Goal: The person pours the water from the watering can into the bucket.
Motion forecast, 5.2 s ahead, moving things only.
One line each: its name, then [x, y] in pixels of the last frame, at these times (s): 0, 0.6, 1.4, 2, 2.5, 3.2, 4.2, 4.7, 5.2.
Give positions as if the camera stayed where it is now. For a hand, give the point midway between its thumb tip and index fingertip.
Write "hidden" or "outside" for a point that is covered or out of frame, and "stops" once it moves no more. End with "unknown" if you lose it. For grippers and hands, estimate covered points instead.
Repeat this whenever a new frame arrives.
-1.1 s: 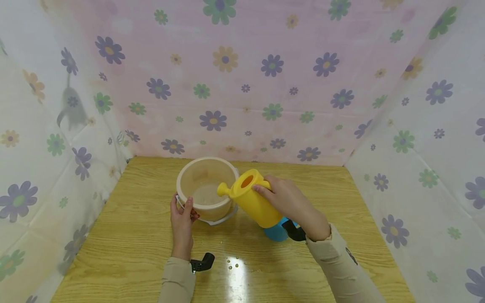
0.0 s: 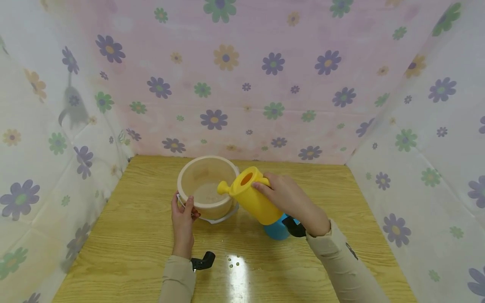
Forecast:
right hand: [262, 189] [263, 189] [262, 188] [262, 189] [262, 189] [262, 189] [261, 187] [258, 183] [254, 177]

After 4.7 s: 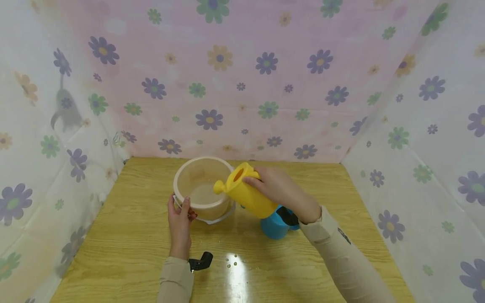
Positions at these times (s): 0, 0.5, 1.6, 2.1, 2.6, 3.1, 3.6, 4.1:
yellow watering can: [252, 192] [251, 188] [252, 178] [258, 176] [262, 177] [266, 175] [276, 176] [283, 183]
right hand: [253, 182] [249, 176] [249, 166] [263, 167] [275, 172] [283, 177] [296, 177] [301, 185]

